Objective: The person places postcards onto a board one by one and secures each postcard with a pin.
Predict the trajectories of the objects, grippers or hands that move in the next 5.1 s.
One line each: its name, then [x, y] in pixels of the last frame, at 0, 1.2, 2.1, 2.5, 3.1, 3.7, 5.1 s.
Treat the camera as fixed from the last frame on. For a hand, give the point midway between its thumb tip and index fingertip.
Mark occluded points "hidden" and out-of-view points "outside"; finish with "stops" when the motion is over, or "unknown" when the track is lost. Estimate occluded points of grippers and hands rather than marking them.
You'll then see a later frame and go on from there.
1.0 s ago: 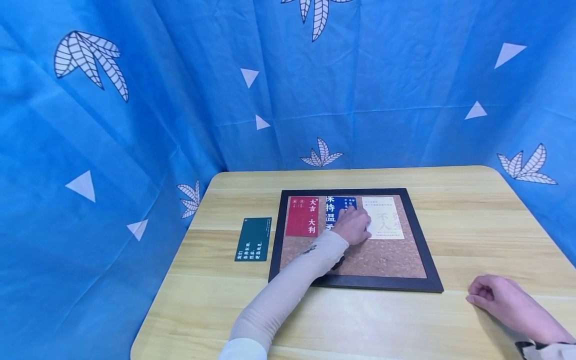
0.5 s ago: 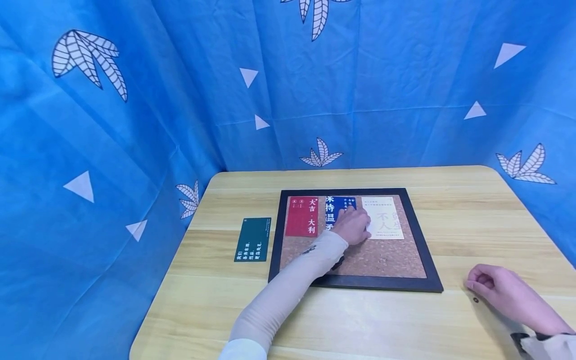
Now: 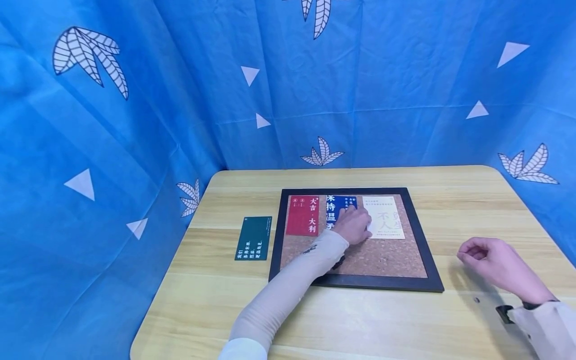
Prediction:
small metal thumbtack: [458, 255] [452, 224] [433, 209] [425, 201] [417, 196] [406, 194] [391, 196]
right hand: [456, 258] [451, 225] [432, 210] [423, 204] [415, 199] [404, 196] [391, 198]

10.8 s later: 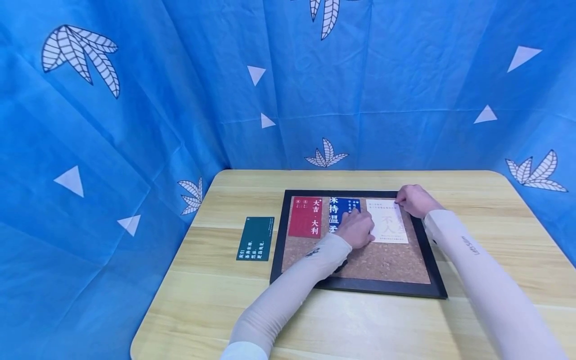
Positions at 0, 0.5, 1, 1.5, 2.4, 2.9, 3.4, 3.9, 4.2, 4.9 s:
left hand: [370, 240] [369, 239] [370, 240] [370, 240] [373, 229] [355, 219] [306, 208] [247, 214] [232, 226] [230, 241]
right hand: [396, 203] [398, 205] [399, 208] [395, 208] [423, 223] [422, 231] stops

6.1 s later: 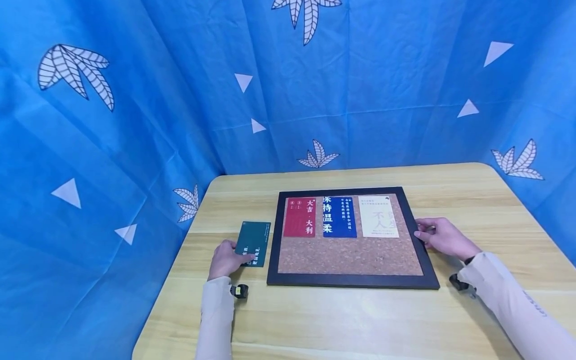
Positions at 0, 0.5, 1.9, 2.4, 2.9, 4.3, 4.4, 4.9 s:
dark green postcard: [252, 244] [244, 241] [245, 231] [254, 226] [264, 225] [303, 230] [306, 232] [322, 238]
left hand: [239, 252] [229, 247] [224, 238] [234, 232] [242, 229] [281, 227] [285, 228] [300, 232]

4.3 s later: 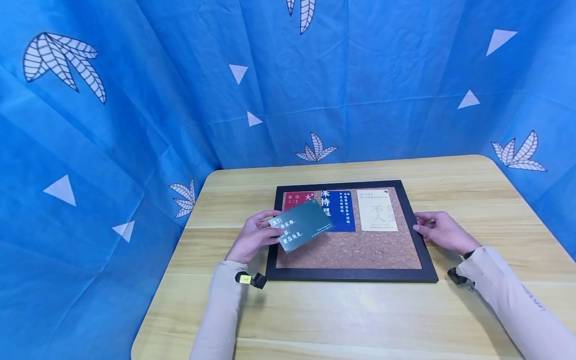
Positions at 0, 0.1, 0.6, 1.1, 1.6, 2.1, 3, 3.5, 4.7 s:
dark green postcard: [301, 225] [304, 227] [320, 233] [333, 241] [338, 248] stops
left hand: [279, 222] [282, 223] [298, 227] [313, 232] [318, 237] stops

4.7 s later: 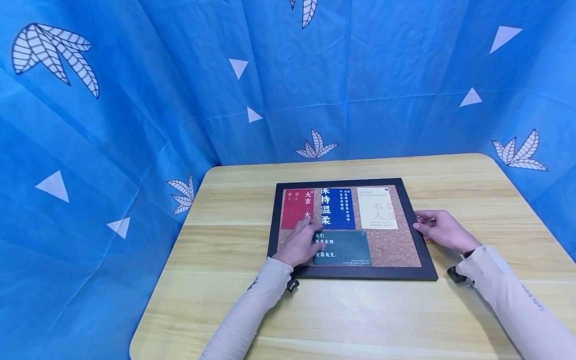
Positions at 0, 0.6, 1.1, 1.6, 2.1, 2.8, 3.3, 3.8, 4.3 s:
left hand: [321, 237] [321, 243] [317, 249] [316, 250] stops
right hand: [412, 220] [412, 219] [412, 220] [412, 219] [412, 220] [421, 214] [439, 221] [455, 255] [462, 280]

